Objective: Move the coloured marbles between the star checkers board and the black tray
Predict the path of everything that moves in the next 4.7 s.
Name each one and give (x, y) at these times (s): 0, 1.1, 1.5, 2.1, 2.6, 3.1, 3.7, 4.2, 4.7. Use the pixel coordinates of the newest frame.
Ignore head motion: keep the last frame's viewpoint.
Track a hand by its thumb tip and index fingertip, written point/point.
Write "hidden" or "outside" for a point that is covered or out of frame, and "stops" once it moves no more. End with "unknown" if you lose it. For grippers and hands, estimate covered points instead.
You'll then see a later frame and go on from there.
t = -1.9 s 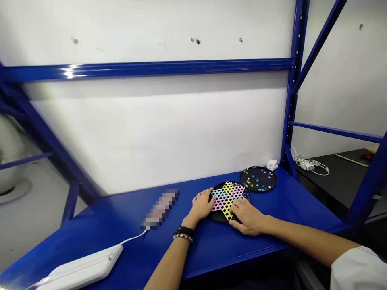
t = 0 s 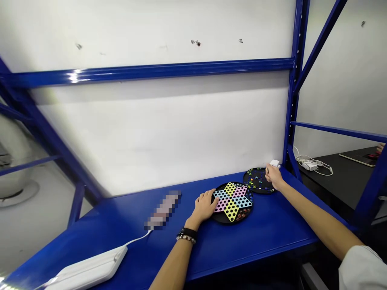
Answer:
small bunch of coloured marbles: (267, 176) (255, 174) (260, 169) (255, 170) (216, 188) hidden hidden hidden hidden
right hand: (266, 166)/(266, 174) (255, 173)/(257, 174) (262, 171)/(260, 167) (254, 170)/(255, 169) (215, 191)/(217, 188) (214, 186)/(216, 187) (213, 193)/(213, 192) (249, 180)/(251, 182) (252, 185)/(253, 186)

